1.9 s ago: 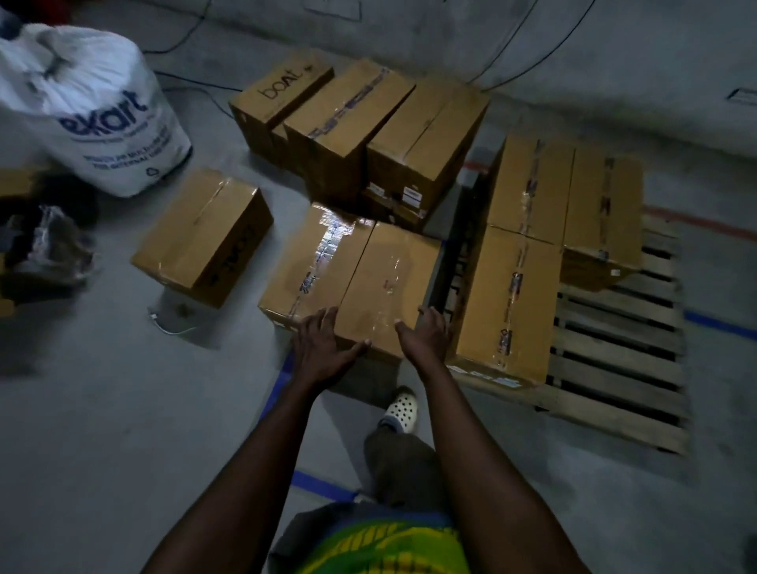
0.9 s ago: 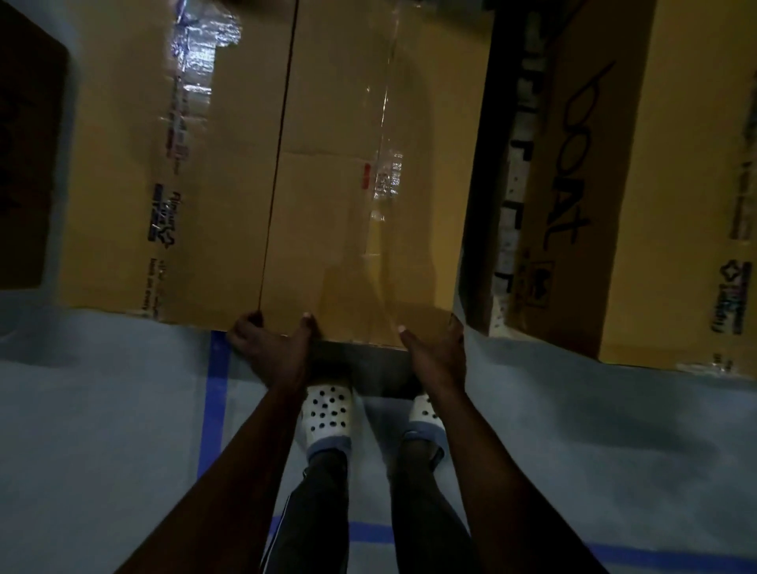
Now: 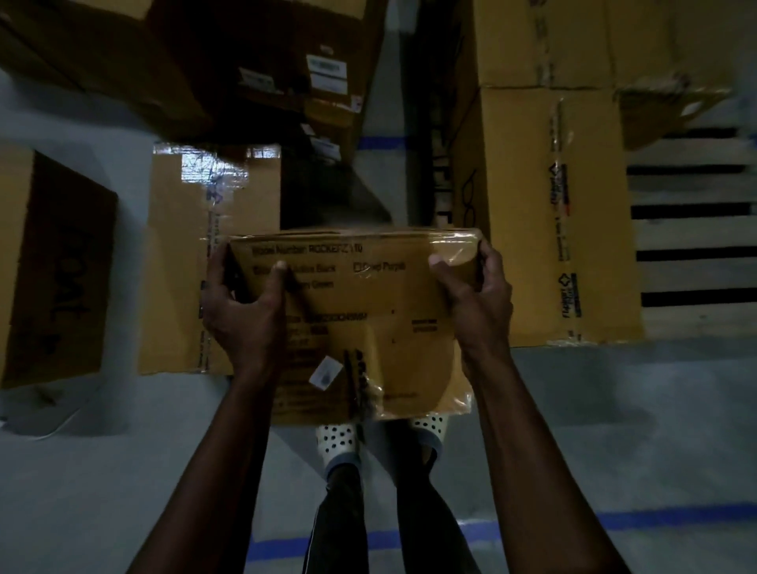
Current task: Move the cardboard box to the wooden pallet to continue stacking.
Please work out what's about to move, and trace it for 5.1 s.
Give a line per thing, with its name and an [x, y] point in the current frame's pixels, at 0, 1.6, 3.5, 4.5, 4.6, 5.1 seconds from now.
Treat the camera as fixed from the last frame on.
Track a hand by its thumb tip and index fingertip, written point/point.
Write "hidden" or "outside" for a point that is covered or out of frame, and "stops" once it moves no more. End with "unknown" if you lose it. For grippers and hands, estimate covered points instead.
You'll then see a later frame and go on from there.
brown cardboard box with clear tape: [361, 320] outside outside [716, 257] [713, 240] [705, 227]

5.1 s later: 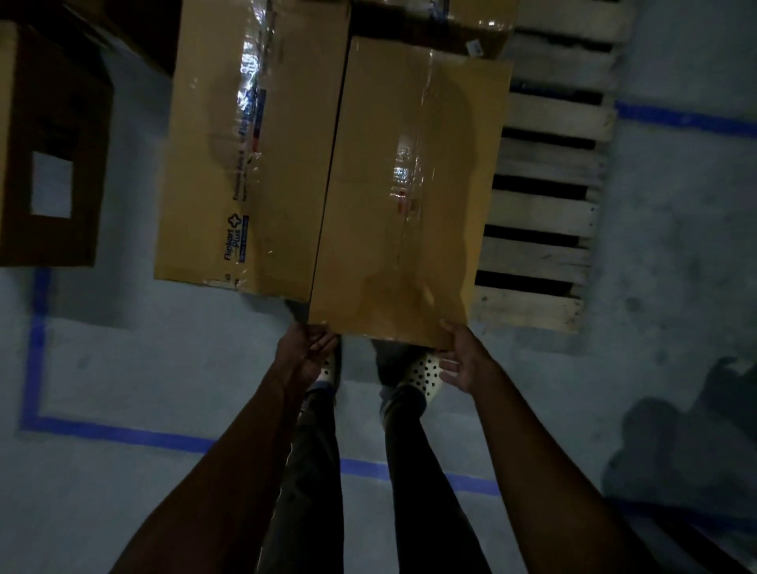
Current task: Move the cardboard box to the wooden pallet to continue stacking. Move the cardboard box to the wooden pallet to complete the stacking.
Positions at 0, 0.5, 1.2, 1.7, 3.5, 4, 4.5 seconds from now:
brown cardboard box with clear tape: [408, 192] [408, 183] [410, 187] [410, 186] [408, 166] [399, 177] [399, 177]
left hand: [324, 332]/[320, 326] [321, 316]/[313, 317] [342, 293]/[326, 278] [346, 245]/[329, 238] [300, 302]/[300, 294] [278, 323]/[279, 316] [38, 391]/[48, 385]
right hand: [437, 320]/[444, 340] [430, 313]/[444, 320] [426, 275]/[477, 263] [431, 220]/[489, 217] unknown

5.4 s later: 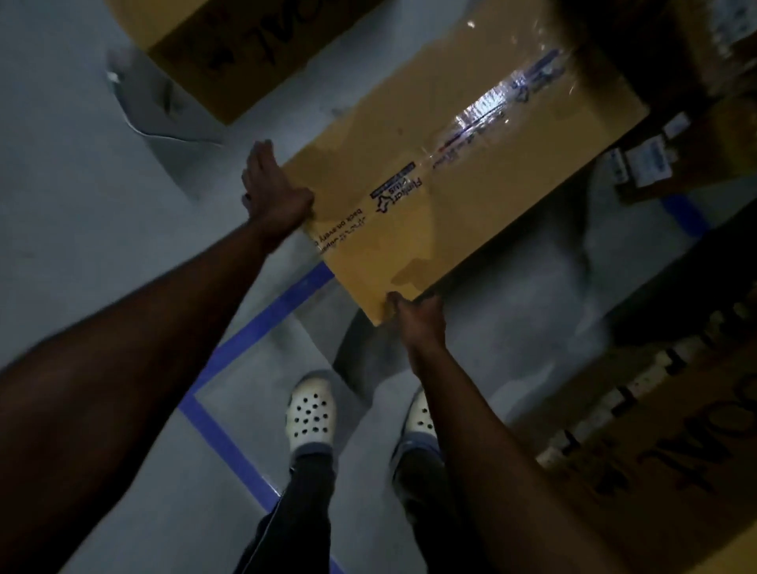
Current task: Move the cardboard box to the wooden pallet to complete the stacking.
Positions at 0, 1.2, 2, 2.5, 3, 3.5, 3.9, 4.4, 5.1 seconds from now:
brown cardboard box with printed tape: [461, 154] hidden hidden hidden hidden hidden outside outside outside

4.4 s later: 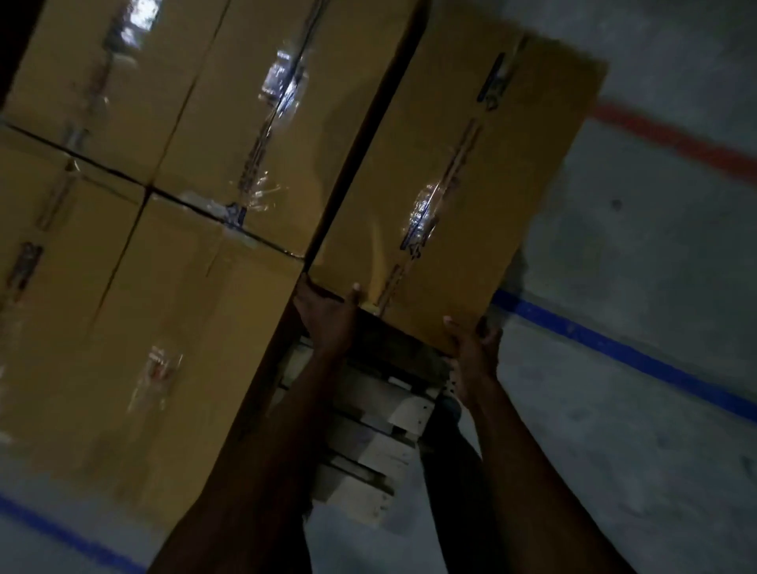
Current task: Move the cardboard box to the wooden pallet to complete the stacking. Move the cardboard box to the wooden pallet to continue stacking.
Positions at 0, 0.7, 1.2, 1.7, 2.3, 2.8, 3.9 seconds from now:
brown cardboard box with printed tape: [455, 178] [458, 152] [456, 153] [443, 180] stops
left hand: [361, 283]/[309, 277] [355, 262]/[347, 267] [336, 293]/[323, 291] outside unknown
right hand: [441, 319]/[470, 317] [444, 291]/[483, 274] [392, 320]/[453, 294] outside outside unknown

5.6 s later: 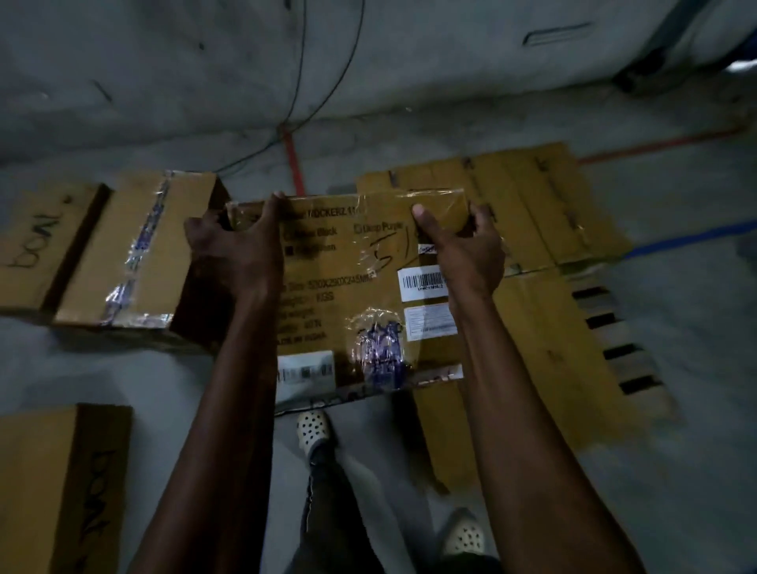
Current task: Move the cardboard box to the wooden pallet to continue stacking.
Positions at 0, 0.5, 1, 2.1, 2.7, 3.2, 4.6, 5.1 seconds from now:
brown cardboard box with barcode labels: [361, 296] [588, 455] outside outside outside outside [665, 342] [665, 344]
right hand: [417, 206]/[450, 204] outside outside outside outside outside [707, 390]/[707, 373] [702, 391]/[706, 372]

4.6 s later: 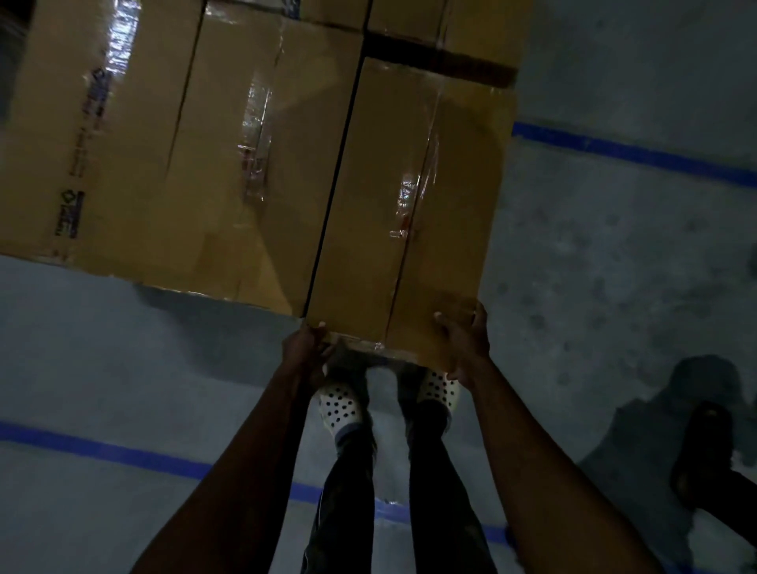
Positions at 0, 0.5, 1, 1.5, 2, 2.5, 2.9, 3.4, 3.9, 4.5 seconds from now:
brown cardboard box with barcode labels: [412, 213] [406, 213] [406, 207] [404, 191] [400, 192] [385, 197] [335, 218] [335, 218] hidden hidden
left hand: [325, 330]/[327, 326] [318, 343]/[321, 334] [318, 346]/[318, 333] [313, 330]/[316, 328] [315, 325]/[319, 309] [307, 328]/[300, 326] [119, 419]/[110, 397] unknown
right hand: [433, 312]/[474, 301] [435, 314]/[477, 301] [438, 324]/[475, 298] [446, 315]/[483, 284] [443, 317]/[485, 283] [365, 345]/[380, 293] [212, 402]/[227, 326] unknown

